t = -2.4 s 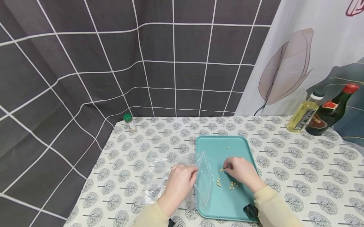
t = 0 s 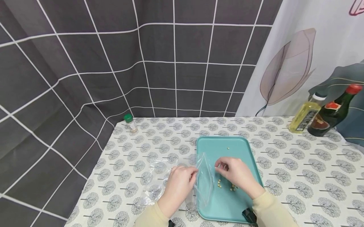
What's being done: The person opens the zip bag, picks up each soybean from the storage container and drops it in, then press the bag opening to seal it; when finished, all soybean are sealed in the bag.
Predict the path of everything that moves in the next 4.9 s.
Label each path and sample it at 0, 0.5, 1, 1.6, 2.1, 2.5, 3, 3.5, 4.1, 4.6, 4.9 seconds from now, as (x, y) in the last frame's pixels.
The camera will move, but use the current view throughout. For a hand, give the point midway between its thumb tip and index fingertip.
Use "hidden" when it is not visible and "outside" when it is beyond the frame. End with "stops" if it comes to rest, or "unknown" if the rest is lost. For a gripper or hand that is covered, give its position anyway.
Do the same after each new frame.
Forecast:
soybean: (221, 172) (221, 172) (221, 172) (221, 172) (221, 172) (221, 172) (221, 172) (218, 172) (214, 174) (210, 177) hidden
right hand: (218, 170) (213, 173) (214, 173) (219, 171) (223, 171) (225, 173) (224, 174) (222, 174) (216, 175) (212, 178) (212, 178)

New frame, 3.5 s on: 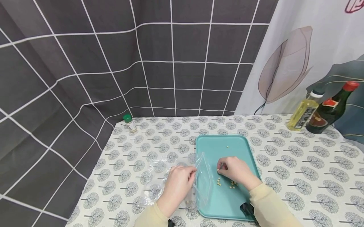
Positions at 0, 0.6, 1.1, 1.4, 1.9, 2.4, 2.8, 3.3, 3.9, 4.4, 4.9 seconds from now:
soybean: (217, 170) (213, 172) (209, 175) hidden hidden hidden hidden hidden hidden hidden hidden
soybean: (219, 179) (219, 179) (219, 179) (219, 179) (219, 179) (219, 179) (219, 179) (219, 179) (219, 178) (217, 175) (213, 175)
right hand: (221, 172) (216, 173) (212, 177) (212, 176) (215, 175) (219, 173) (220, 176) (222, 180) (222, 181) (221, 176) (215, 177)

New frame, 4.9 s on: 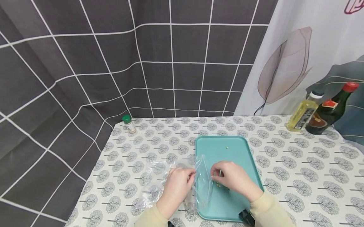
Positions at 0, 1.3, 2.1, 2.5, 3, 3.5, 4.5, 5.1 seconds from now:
soybean: (218, 182) (218, 182) (218, 182) (218, 182) (217, 181) (215, 178) (208, 179) hidden
right hand: (215, 178) (213, 179) (220, 178) (222, 180) (221, 183) (219, 179) (211, 181) (215, 178)

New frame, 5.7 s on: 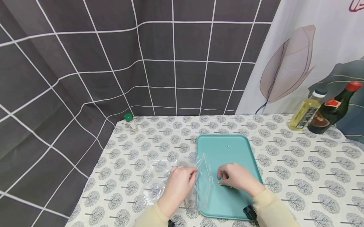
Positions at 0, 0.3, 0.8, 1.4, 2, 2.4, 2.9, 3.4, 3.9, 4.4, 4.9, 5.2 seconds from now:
soybean: (221, 183) (221, 183) (219, 182) (215, 176) (221, 181) (224, 184) (224, 184) (224, 184) (223, 183) (217, 177) (210, 177) hidden
right hand: (223, 183) (223, 184) (223, 184) (218, 179) (221, 179) (225, 177) (226, 185) (226, 184) (228, 184) (221, 179) (213, 180) (213, 179)

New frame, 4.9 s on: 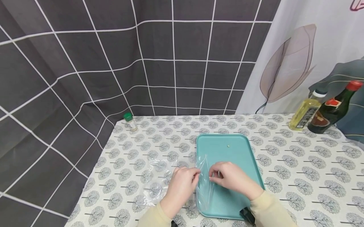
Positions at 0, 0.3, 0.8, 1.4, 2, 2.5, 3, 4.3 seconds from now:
soybean: (218, 182) (218, 182) (218, 182) (218, 182) (217, 182) (213, 175) (208, 177) hidden
right hand: (213, 180) (213, 178) (218, 179) (221, 182) (221, 184) (216, 178) (211, 181) (229, 173)

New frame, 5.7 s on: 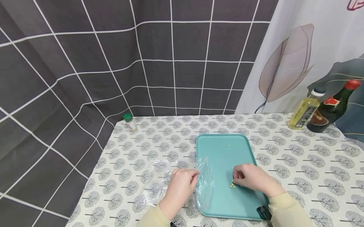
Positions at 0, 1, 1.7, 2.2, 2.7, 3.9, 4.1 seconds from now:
soybean: (234, 180) (211, 178) hidden hidden hidden hidden hidden
soybean: hidden hidden hidden (234, 180) (234, 180) (229, 173) (225, 174)
right hand: (238, 183) (214, 181) (217, 177) (227, 172) (236, 180) (232, 176) (228, 176)

